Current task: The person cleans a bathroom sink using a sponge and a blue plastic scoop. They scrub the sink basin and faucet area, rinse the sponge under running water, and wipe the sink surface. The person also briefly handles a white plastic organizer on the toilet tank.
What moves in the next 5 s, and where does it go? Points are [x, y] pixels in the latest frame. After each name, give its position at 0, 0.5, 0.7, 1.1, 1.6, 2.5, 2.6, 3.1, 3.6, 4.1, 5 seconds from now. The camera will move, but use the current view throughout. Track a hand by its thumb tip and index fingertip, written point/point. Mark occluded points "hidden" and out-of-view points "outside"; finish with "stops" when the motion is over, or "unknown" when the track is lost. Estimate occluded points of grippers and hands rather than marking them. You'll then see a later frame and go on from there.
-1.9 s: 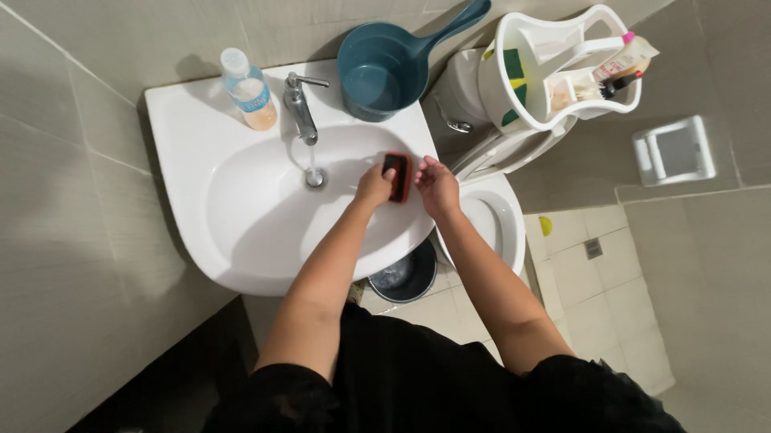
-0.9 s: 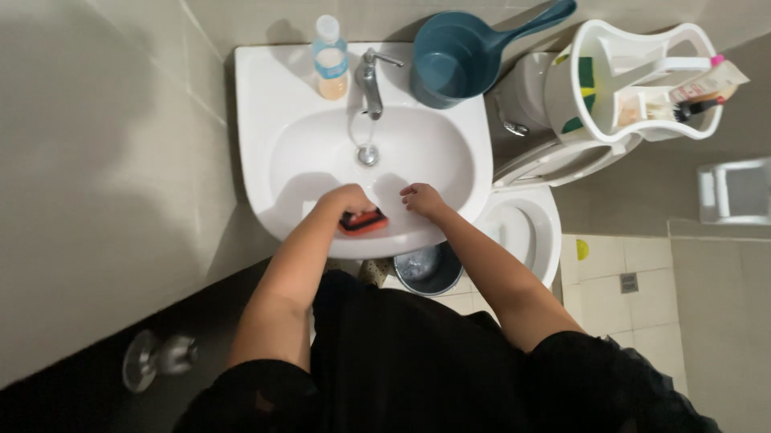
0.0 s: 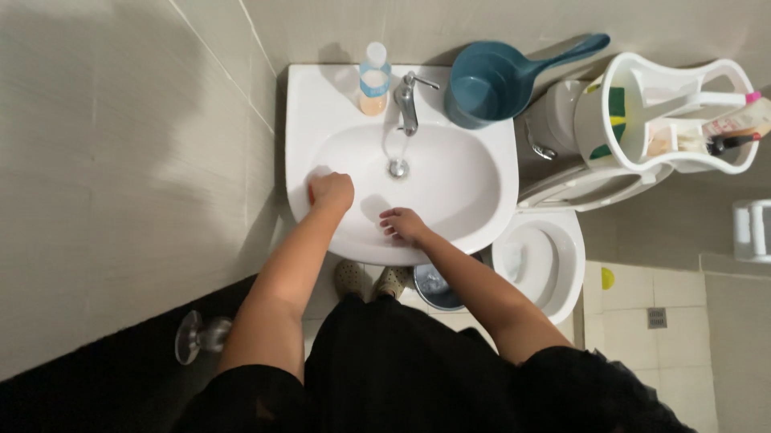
orange and black scrubber sponge: [316, 189] [317, 151] [333, 148] [374, 188] [377, 177] [381, 159] [376, 146] [329, 153] [323, 140] [410, 148] [433, 152]
left hand: [344, 195]/[341, 197] [341, 156]/[343, 162] [348, 156]/[348, 157] [381, 178]/[369, 175] [407, 167]/[403, 164] [386, 157]/[378, 158] [383, 149]/[375, 155] [325, 147]/[329, 157] [317, 130]/[318, 136] [422, 139]/[412, 142] [441, 138]/[432, 143]
right hand: [387, 220]/[381, 216] [382, 179]/[376, 176] [398, 144]/[390, 141] [395, 138]/[391, 128] [402, 142]/[394, 135] [397, 130]/[396, 124] [399, 130]/[396, 124] [376, 148]/[367, 142] [380, 150]/[370, 143] [427, 139]/[425, 127] [493, 116]/[487, 127]

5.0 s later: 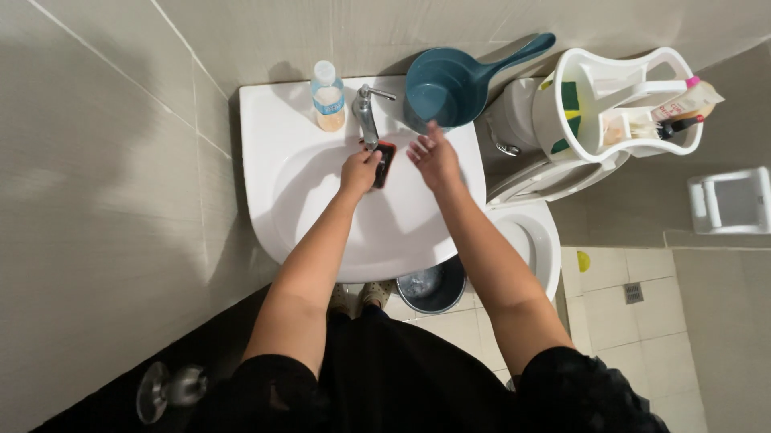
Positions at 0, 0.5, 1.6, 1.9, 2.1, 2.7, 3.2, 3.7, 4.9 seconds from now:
orange and black scrubber sponge: [382, 165] [346, 177] [344, 217] [352, 218] stops
blue plastic scoop: [446, 88] [425, 159] [388, 182] stops
left hand: [385, 151]/[379, 157] [353, 174]/[347, 174] [350, 197]/[349, 198] [367, 214]/[373, 211] [375, 211]/[379, 206] [387, 198]/[386, 191] [399, 179]/[396, 173] [394, 166]/[391, 160] [382, 196]/[377, 186]
right hand: [431, 124]/[428, 135] [425, 196]/[422, 201] [367, 198]/[367, 198] [378, 205]/[379, 200] [384, 202]/[386, 197] [388, 196]/[384, 191] [409, 180]/[402, 177] [411, 176]/[406, 170] [401, 212]/[392, 197]

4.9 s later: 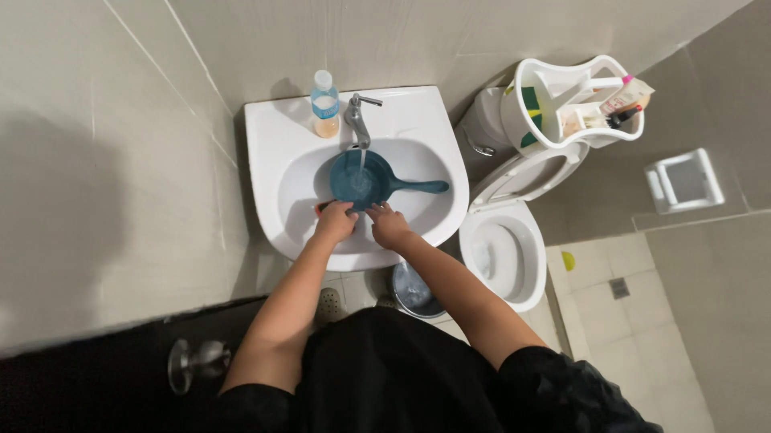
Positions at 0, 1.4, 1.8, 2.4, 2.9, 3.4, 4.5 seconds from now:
orange and black scrubber sponge: [323, 210] [323, 210] [323, 210] [323, 210] [323, 210] [323, 210] [354, 266]
chrome faucet lever: [369, 101] [369, 101] [364, 122] [374, 122] stops
left hand: [356, 211]/[352, 203] [355, 230]/[349, 224] [353, 228]/[348, 223] [348, 216]/[347, 215] [345, 227]/[347, 218] [347, 238]/[345, 224] [354, 257]/[351, 249]
right hand: [375, 225]/[367, 212] [383, 151]/[378, 135] [378, 143]/[377, 123] [375, 217]/[365, 203] [386, 226]/[385, 213] [396, 224]/[403, 210] [395, 235]/[392, 229]

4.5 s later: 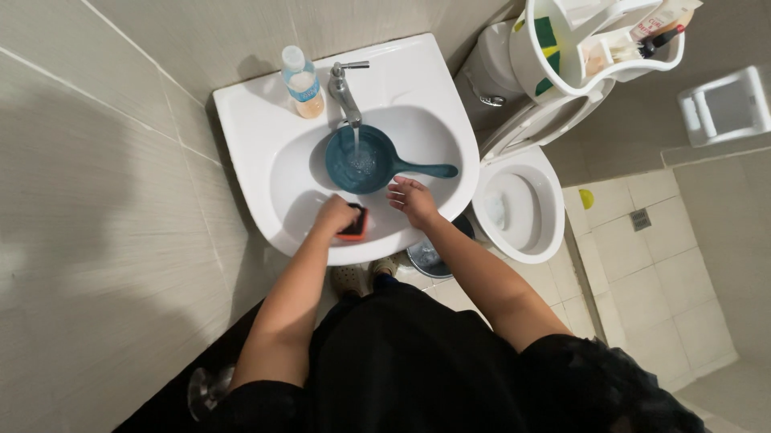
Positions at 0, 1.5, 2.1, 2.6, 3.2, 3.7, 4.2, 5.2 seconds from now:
orange and black scrubber sponge: [353, 223] [430, 219] [481, 211] [511, 179] [481, 60] [471, 9] [474, 16] [429, 43]
left hand: [357, 212]/[353, 204] [419, 195]/[417, 196] [430, 177]/[421, 186] [433, 147]/[424, 149] [437, 87]/[438, 70] [445, 44]/[444, 24] [454, 59]/[453, 38] [423, 72]/[417, 50]
right hand: [399, 184]/[395, 178] [454, 181]/[451, 175] [453, 173]/[447, 168] [462, 136]/[457, 130] [470, 117]/[465, 115] [479, 79]/[476, 73] [481, 51]/[480, 49] [454, 72]/[451, 66]

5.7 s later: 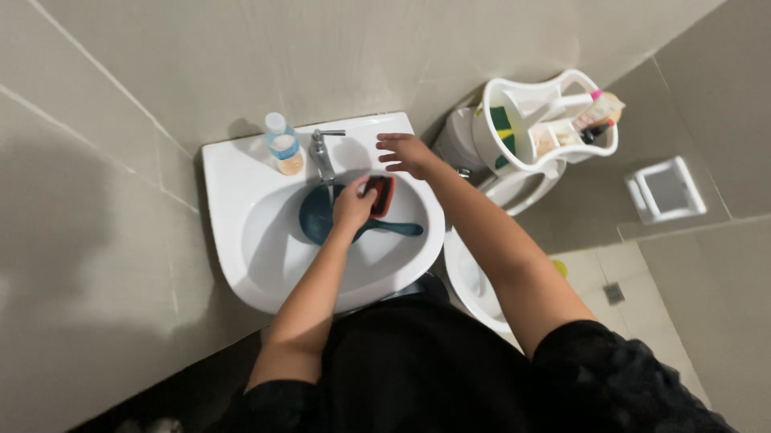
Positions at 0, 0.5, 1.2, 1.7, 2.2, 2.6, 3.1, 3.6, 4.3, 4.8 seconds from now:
orange and black scrubber sponge: [378, 195] [335, 228] [344, 226] [345, 221] [349, 229] [348, 226] [403, 229] [495, 289] [451, 330] [439, 334]
blue plastic scoop: [325, 213] [325, 213] [325, 213] [337, 224] [332, 226] [338, 217] [414, 232] [504, 299] [484, 341] [501, 339]
chrome faucet lever: [331, 132] [324, 137] [315, 152] stops
left hand: [376, 188]/[368, 177] [332, 221]/[322, 215] [349, 219]/[338, 214] [359, 234]/[352, 232] [355, 222]/[345, 224] [349, 226]/[349, 229] [402, 229]/[399, 221] [492, 290]/[491, 280] [457, 340]/[439, 329] [447, 347]/[434, 335]
right hand: [381, 144]/[380, 136] [331, 147]/[332, 128] [371, 183]/[364, 174] [402, 227]/[399, 220] [375, 264]/[381, 267] [385, 261]/[386, 262] [463, 306]/[456, 297] [520, 377]/[517, 372] [511, 389]/[510, 386] [519, 385]/[520, 368]

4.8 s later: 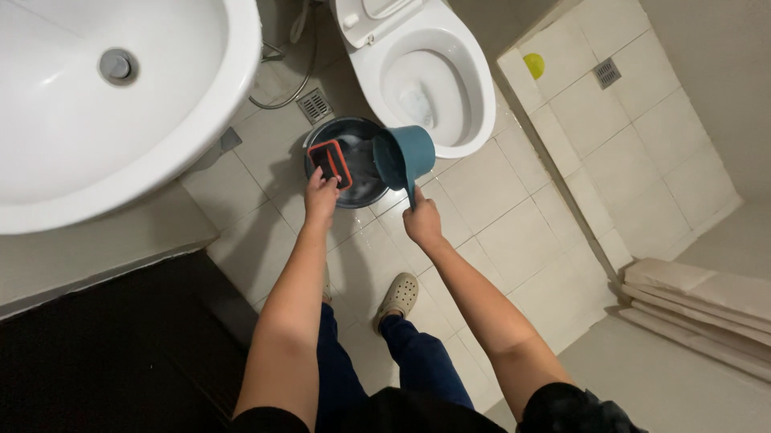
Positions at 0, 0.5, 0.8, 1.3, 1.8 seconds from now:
orange and black scrubber sponge: [329, 165] [338, 159] [316, 137] [172, 25] [210, 38]
blue plastic scoop: [404, 156] [389, 148] [366, 155] [327, 61] [329, 26]
left hand: [338, 178]/[325, 167] [346, 179]/[334, 164] [319, 166]/[314, 154] [185, 55]/[133, 29] [202, 17]/[193, 13]
right hand: [410, 210]/[417, 189] [403, 212]/[404, 186] [383, 208]/[386, 186] [365, 187]/[373, 156] [349, 161]/[364, 126]

